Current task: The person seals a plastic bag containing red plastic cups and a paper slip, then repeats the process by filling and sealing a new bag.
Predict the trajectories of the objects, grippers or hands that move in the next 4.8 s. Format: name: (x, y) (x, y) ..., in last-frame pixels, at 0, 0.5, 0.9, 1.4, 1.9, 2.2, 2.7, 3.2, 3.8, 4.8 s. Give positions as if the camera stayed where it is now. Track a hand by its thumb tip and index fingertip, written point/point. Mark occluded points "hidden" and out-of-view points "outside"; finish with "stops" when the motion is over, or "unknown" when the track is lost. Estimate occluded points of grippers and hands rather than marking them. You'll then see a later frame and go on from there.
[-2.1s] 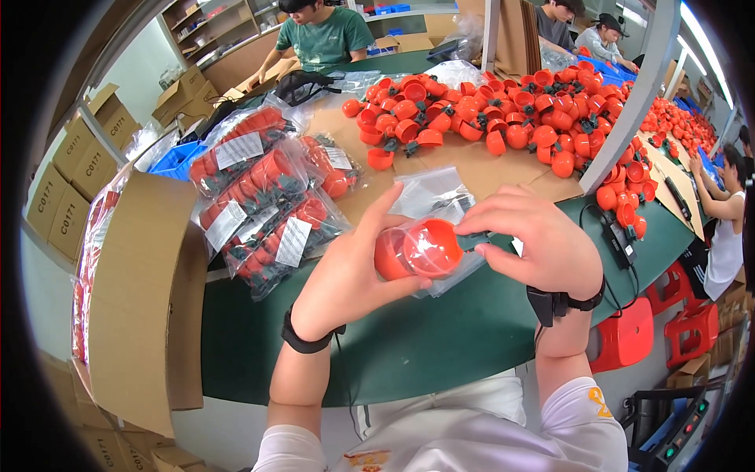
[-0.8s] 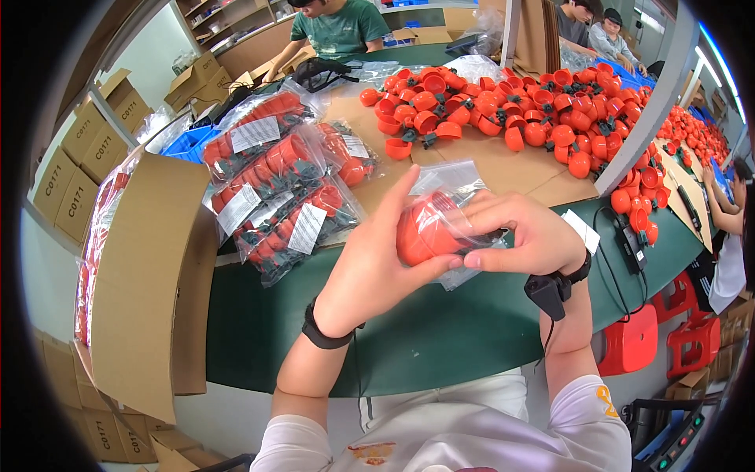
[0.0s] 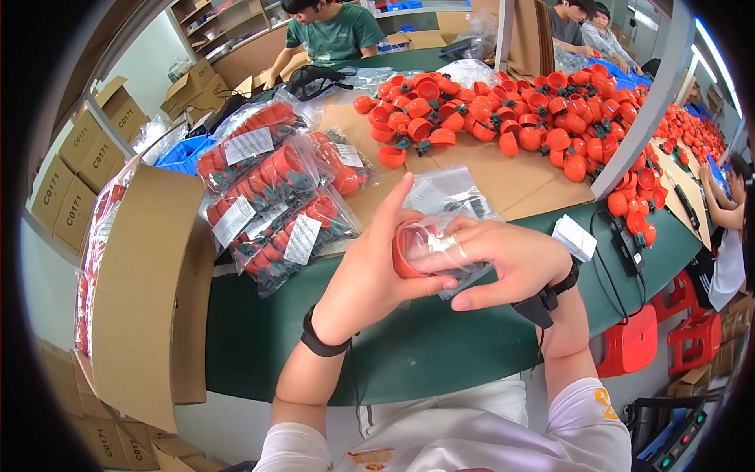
clear zip bag of red cups: (434, 250) (393, 234) (398, 237) (404, 243) (421, 265) (419, 265) (417, 248) (414, 246) (415, 251) (419, 254)
red cup with dark valve: (419, 248) (378, 233) (378, 235) (386, 237) (403, 256) hidden hidden hidden hidden hidden
red cup with dark valve: (442, 138) (444, 137) (475, 189) (485, 178) (456, 253) (421, 249) (408, 228) (401, 224) (401, 224) (416, 229)
left hand: (449, 286)/(406, 176) (419, 266)/(357, 165) (419, 270)/(358, 163) (421, 273)/(373, 169) (430, 303)/(406, 191) (434, 292)/(409, 189) (435, 261)/(394, 173) (424, 239)/(386, 170) (423, 239)/(391, 168) (437, 250)/(406, 185)
right hand: (454, 304)/(422, 273) (453, 141)/(448, 128) (481, 183)/(463, 179) (502, 198)/(502, 182) (515, 258)/(482, 245) (491, 255)/(457, 245) (478, 236)/(450, 222) (458, 250)/(432, 217) (464, 241)/(455, 206) (429, 264)/(439, 243)

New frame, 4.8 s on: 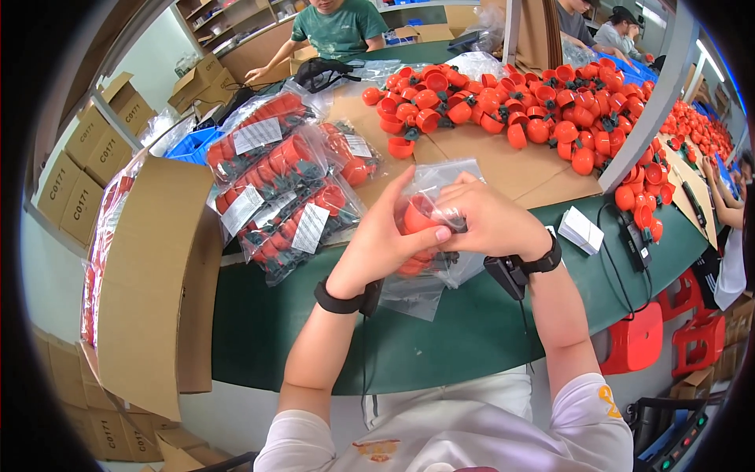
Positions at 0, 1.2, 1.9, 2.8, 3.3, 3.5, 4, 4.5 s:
clear zip bag of red cups: (425, 242) (430, 237) (412, 217) (413, 230) (432, 252) (435, 255) (438, 260) (437, 265)
red cup with dark valve: (422, 217) (423, 222) (398, 214) (398, 218) (424, 243) (427, 248) hidden hidden
red cup with dark valve: hidden hidden (521, 135) (506, 172) (486, 247) (471, 247) (448, 228) (443, 232)
left hand: (443, 238)/(412, 174) (454, 250)/(436, 196) (429, 241)/(408, 177) (429, 251)/(413, 177) (442, 288)/(439, 195) (448, 294)/(446, 197) (462, 286)/(457, 208) (471, 279)/(463, 217)
right hand: (434, 252)/(445, 231) (449, 232)/(439, 227) (518, 124)/(523, 125) (518, 195)/(527, 169) (536, 258)/(525, 186) (523, 260)/(520, 197) (503, 261)/(525, 228) (471, 271)/(466, 256)

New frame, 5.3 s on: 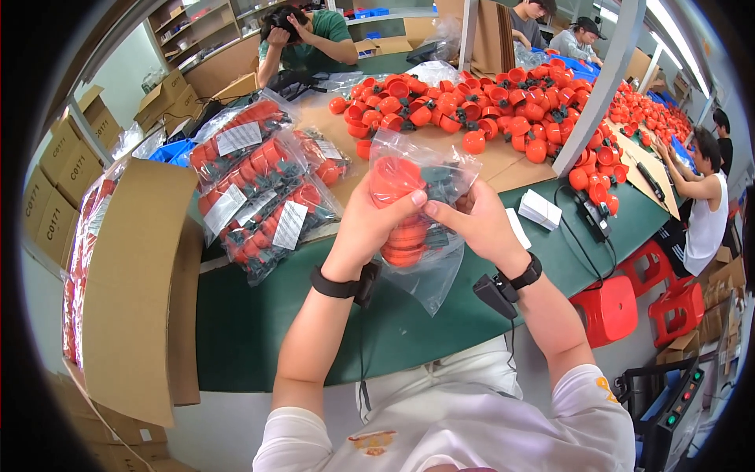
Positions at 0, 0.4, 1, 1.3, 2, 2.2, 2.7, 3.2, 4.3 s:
clear zip bag of red cups: (416, 215) (418, 210) (412, 218) (414, 222) (410, 231) (410, 226) (413, 230) (416, 235) (406, 216)
red cup with dark valve: (395, 179) (396, 180) (392, 194) (397, 206) (396, 205) (392, 202) (401, 207) (405, 214) (388, 198)
left hand: (420, 194)/(411, 175) (426, 191)/(407, 163) (416, 207)/(391, 177) (422, 223)/(393, 182) (423, 221)/(397, 174) (423, 215)/(393, 174) (424, 218)/(401, 178) (428, 224)/(410, 182) (403, 195)/(382, 170)
right hand: (428, 207)/(432, 170) (436, 189)/(434, 161) (425, 192)/(424, 174) (431, 194)/(439, 174) (393, 216)/(420, 219) (407, 210)/(422, 208) (410, 190)/(418, 185) (405, 223)/(422, 221) (421, 215)/(430, 210)

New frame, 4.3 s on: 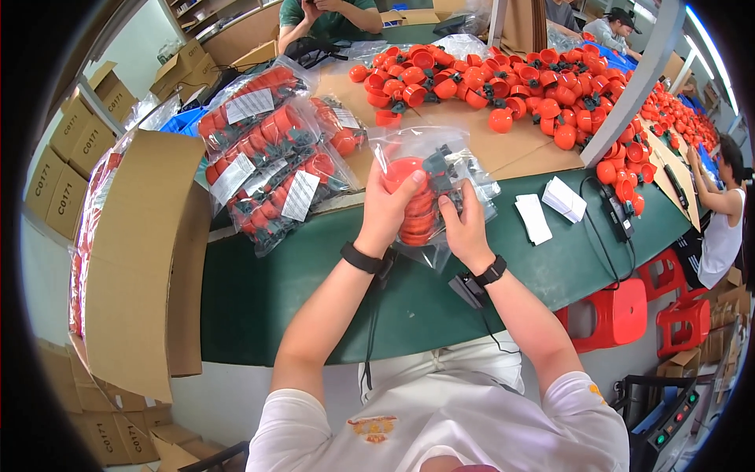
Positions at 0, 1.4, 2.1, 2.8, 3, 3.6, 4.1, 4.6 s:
clear zip bag of red cups: (422, 195) (419, 209) (440, 202) (443, 204) (429, 213) (429, 210) (427, 209) (424, 205)
red cup with dark valve: (403, 173) (412, 194) (431, 196) hidden hidden hidden hidden hidden
red cup with dark valve: (500, 120) (489, 131) (468, 179) (442, 185) (430, 183) (436, 180) (418, 178) (418, 178)
left hand: (419, 172)/(399, 144) (431, 204)/(405, 155) (457, 217)/(426, 149) (461, 214)/(439, 166) (457, 206)/(435, 168) (451, 193)/(429, 152) (440, 188)/(419, 151) (433, 183)/(414, 147)
right hand: (438, 195)/(448, 189) (506, 135)/(497, 118) (501, 166)/(490, 147) (471, 154)/(479, 150) (447, 192)/(451, 188) (429, 151)/(445, 147) (415, 164)/(436, 171) (423, 136)/(451, 143)

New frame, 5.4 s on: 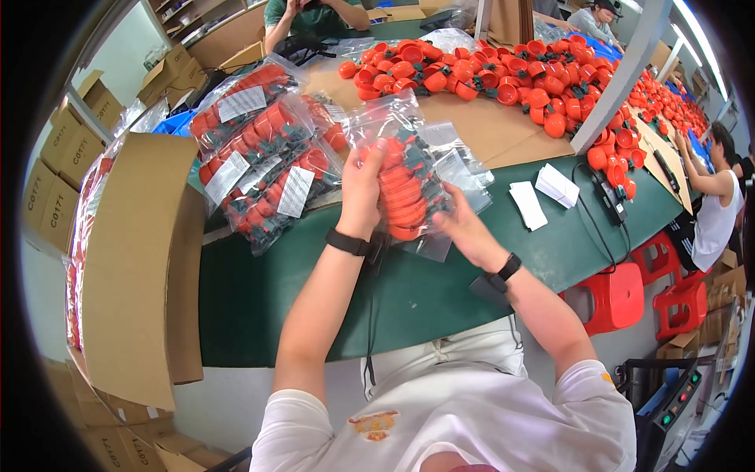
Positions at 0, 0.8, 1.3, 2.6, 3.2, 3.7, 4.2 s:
clear zip bag of red cups: (401, 175) (409, 176) (406, 183) (418, 186) (421, 180) (419, 181) (395, 170)
red cup with dark valve: (383, 155) (392, 161) (388, 167) (409, 171) (411, 166) (409, 170) (384, 158)
left hand: (377, 140)/(380, 131) (402, 153)/(384, 127) (405, 161)/(378, 133) (430, 176)/(391, 122) (430, 178)/(401, 135) (425, 188)/(412, 150) (402, 171)/(385, 136)
right hand: (432, 213)/(439, 184) (440, 183)/(441, 170) (430, 172)/(434, 165) (440, 155)/(444, 144) (426, 125)/(440, 127) (432, 77)/(429, 71) (386, 135)/(372, 122)

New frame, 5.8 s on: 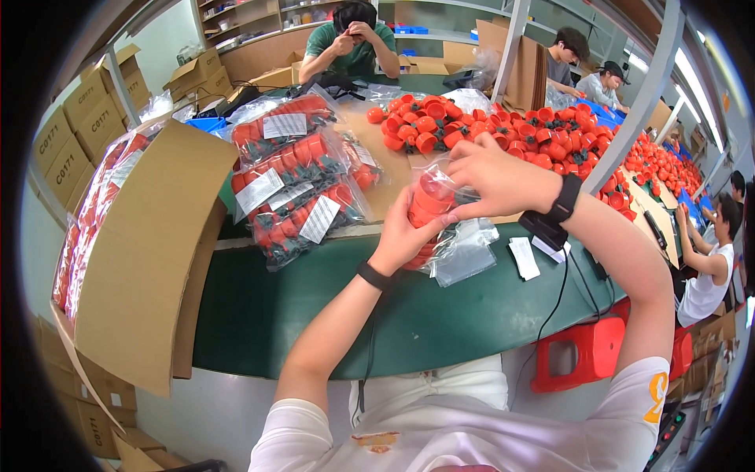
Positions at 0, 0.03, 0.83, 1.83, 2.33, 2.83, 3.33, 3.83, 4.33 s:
clear zip bag of red cups: (433, 218) (433, 219) (401, 210) (417, 213) (433, 220) (437, 227) (439, 230) (436, 219) (429, 210)
red cup with dark valve: (434, 192) (435, 194) (389, 191) (407, 191) (426, 196) (435, 205) hidden hidden hidden
red cup with dark valve: hidden hidden (480, 150) (471, 179) (507, 152) (454, 182) (441, 193) (433, 194) (422, 187)
left hand: (451, 217)/(434, 186) (451, 217)/(434, 186) (413, 208)/(391, 180) (429, 210)/(411, 181) (444, 218)/(431, 187) (458, 228)/(444, 191) (458, 221)/(444, 186) (445, 209)/(439, 185) (439, 209)/(427, 174)
right hand: (458, 204)/(453, 196) (454, 211)/(449, 202) (479, 148)/(482, 142) (476, 199)/(484, 186) (538, 152)/(533, 140) (493, 181)/(482, 169) (484, 187)/(483, 184) (458, 183)/(451, 177) (468, 141)/(457, 129)

